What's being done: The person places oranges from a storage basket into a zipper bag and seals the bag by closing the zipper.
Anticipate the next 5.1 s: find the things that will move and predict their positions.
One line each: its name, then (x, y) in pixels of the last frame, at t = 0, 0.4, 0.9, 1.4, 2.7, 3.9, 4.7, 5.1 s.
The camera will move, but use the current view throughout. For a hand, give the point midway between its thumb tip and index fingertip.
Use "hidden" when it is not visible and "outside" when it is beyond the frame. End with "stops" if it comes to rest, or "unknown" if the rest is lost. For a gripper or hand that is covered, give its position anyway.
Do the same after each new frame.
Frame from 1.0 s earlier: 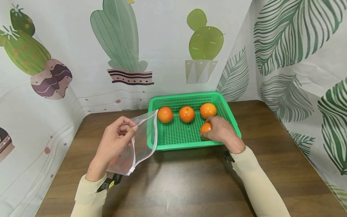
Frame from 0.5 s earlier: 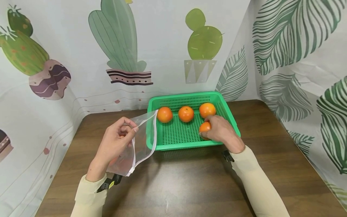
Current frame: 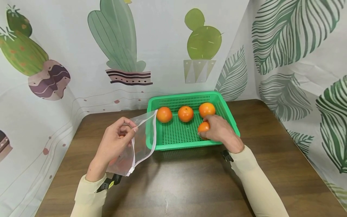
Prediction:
orange: (205, 130) (204, 128) (201, 128) (197, 128) (192, 128) (185, 128) (178, 130) (174, 130)
right hand: (205, 130) (203, 128) (200, 128) (196, 128) (190, 127) (182, 126) (175, 129) (170, 129)

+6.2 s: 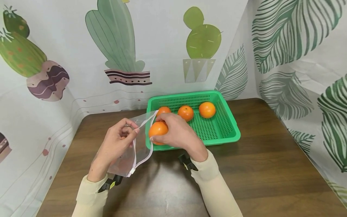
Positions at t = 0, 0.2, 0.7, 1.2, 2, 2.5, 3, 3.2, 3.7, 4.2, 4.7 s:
orange: (159, 133) (157, 133) (152, 135) (147, 136) (145, 134) (141, 138) stops
right hand: (155, 132) (153, 132) (148, 136) (143, 137) (141, 135) (138, 140) (136, 139) (135, 138) (135, 138) (139, 133) (143, 130)

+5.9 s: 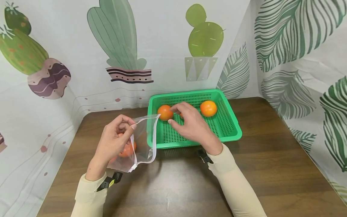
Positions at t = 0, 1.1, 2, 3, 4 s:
right hand: (171, 117) (190, 108) (212, 91) (211, 93) (206, 108)

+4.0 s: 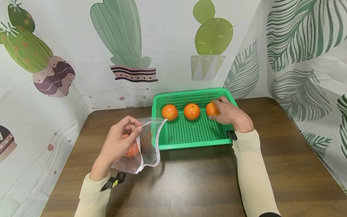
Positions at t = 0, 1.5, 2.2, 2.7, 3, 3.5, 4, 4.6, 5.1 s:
orange: (214, 110) (213, 123) (213, 120) (212, 112) (211, 107) (211, 105) (206, 109) (198, 115) (193, 121)
right hand: (212, 109) (212, 123) (212, 121) (211, 113) (210, 108) (209, 106) (205, 111) (196, 117) (191, 123)

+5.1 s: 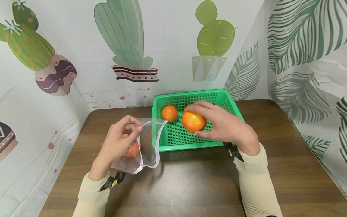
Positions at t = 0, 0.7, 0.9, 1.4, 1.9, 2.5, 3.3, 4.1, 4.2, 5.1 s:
orange: (194, 121) (187, 127) (185, 129) (179, 134) (173, 140) (167, 143) (158, 146) (151, 146) (150, 146) (142, 140)
right hand: (192, 123) (185, 131) (183, 133) (177, 139) (171, 144) (165, 146) (156, 149) (149, 148) (147, 148) (140, 142)

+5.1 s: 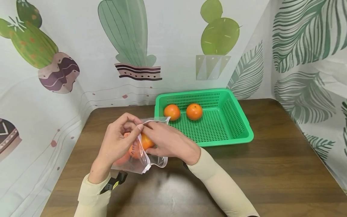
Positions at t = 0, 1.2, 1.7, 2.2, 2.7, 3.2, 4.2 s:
orange: (145, 139) (144, 136) (144, 130) stops
right hand: (143, 141) (145, 139) (152, 138) (164, 116) (170, 106) (174, 98) (173, 119)

